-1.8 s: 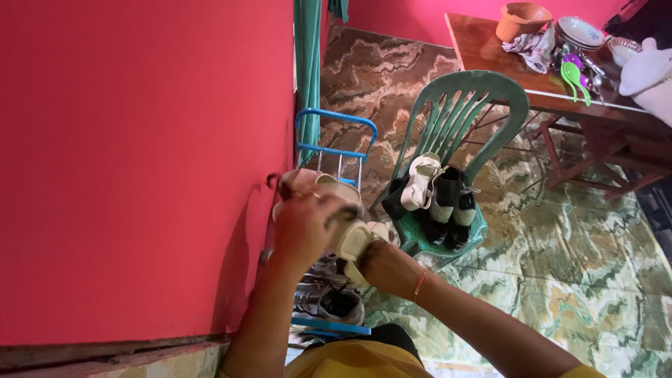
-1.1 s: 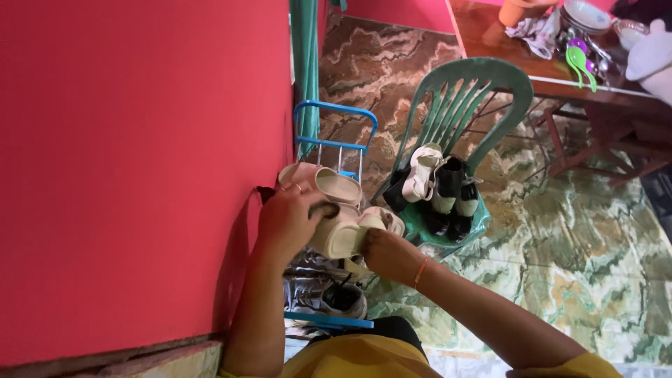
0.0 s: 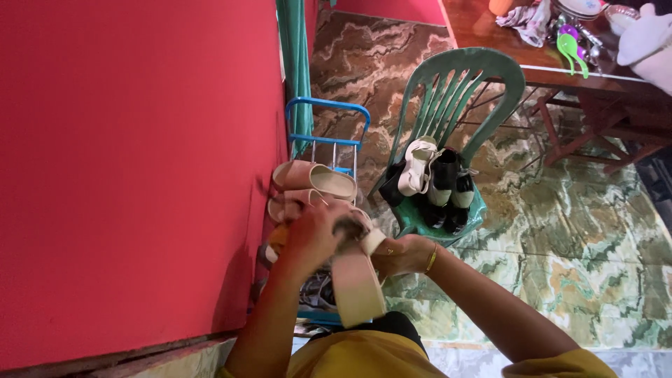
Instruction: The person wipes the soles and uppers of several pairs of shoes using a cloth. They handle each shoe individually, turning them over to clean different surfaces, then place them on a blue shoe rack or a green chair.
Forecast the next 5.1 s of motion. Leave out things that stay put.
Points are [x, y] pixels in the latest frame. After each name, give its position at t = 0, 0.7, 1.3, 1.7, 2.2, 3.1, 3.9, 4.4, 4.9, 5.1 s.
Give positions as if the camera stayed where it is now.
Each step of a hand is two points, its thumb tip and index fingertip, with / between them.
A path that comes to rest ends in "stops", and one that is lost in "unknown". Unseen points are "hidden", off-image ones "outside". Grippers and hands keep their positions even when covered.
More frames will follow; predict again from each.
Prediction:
cream platform sandal: [357, 271] [395, 207] [360, 192] [387, 213] [406, 230] [393, 228] [404, 226] [370, 228] [372, 234] [388, 220]
dark and yellow cloth: [341, 230] [312, 253] [322, 192] [310, 204] [338, 211] [321, 196] [334, 203] [323, 198] [336, 197] [356, 227]
left hand: [349, 233]/[349, 220] [332, 202]/[332, 196] [335, 190]/[328, 184] [351, 198]/[351, 198] [358, 208]/[359, 200] [332, 193]/[329, 185] [348, 202]/[344, 192] [338, 195]/[327, 185] [348, 200]/[340, 190] [364, 225]/[363, 216]
right hand: [377, 248]/[368, 251] [378, 239]/[383, 244] [379, 210]/[376, 200] [358, 222]/[369, 215] [369, 239]/[370, 239] [367, 246]/[370, 245] [380, 238]/[384, 236] [396, 222]/[394, 215] [400, 211]/[389, 202] [416, 210]/[402, 201]

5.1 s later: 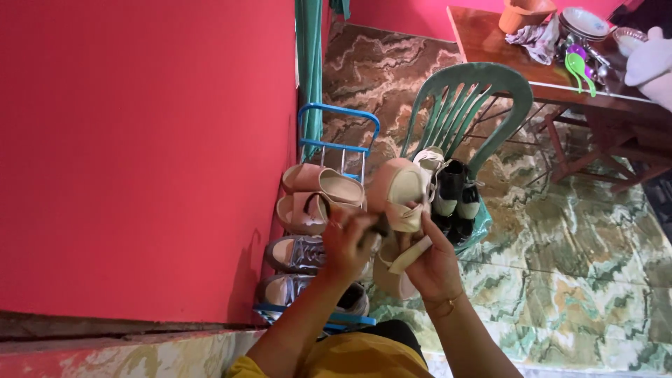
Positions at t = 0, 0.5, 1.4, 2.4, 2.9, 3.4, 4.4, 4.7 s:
cream platform sandal: [399, 220] [396, 213] [416, 224] [411, 230] [418, 236] [424, 241] [425, 233] [414, 237]
dark and yellow cloth: [368, 227] [375, 216] [391, 226] [396, 226] [384, 216] [365, 192] [359, 212] [319, 193]
left hand: [375, 225]/[375, 216] [381, 222]/[385, 211] [398, 228]/[405, 218] [402, 232]/[412, 219] [402, 230]/[413, 217] [362, 184]/[372, 175] [394, 229]/[390, 230] [353, 207]/[354, 200]
right hand: [428, 211]/[414, 202] [427, 219]/[415, 195] [421, 238]/[409, 227] [374, 261]/[365, 256] [398, 254]/[394, 243] [405, 247]/[420, 254] [395, 249]/[385, 230] [386, 267]/[375, 255]

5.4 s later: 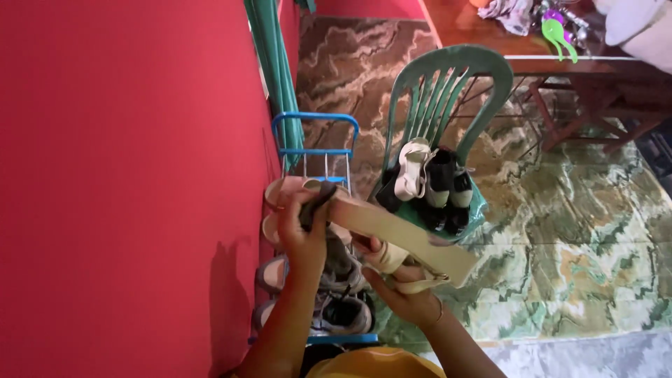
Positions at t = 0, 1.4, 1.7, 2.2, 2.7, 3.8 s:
cream platform sandal: [401, 240] [377, 225] [387, 222] [383, 222] [380, 232] [405, 229]
dark and yellow cloth: [318, 208] [330, 205] [344, 222] [339, 194] [338, 210] [375, 239]
left hand: [327, 211]/[322, 200] [339, 197]/[328, 192] [353, 224]/[346, 213] [346, 203]/[338, 186] [351, 214]/[349, 194] [379, 242]/[391, 234]
right hand: [367, 273]/[367, 258] [415, 219]/[399, 219] [414, 230]/[405, 193] [408, 240]/[399, 199] [385, 245]/[381, 230] [364, 277]/[367, 275]

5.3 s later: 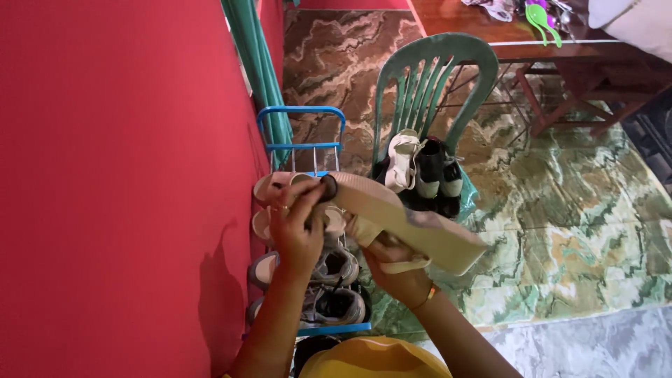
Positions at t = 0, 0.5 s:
dark and yellow cloth: [321, 192] [332, 213]
left hand: [330, 204]/[332, 190] [339, 219]/[342, 203]
right hand: [367, 249]/[356, 237] [360, 265]/[356, 242]

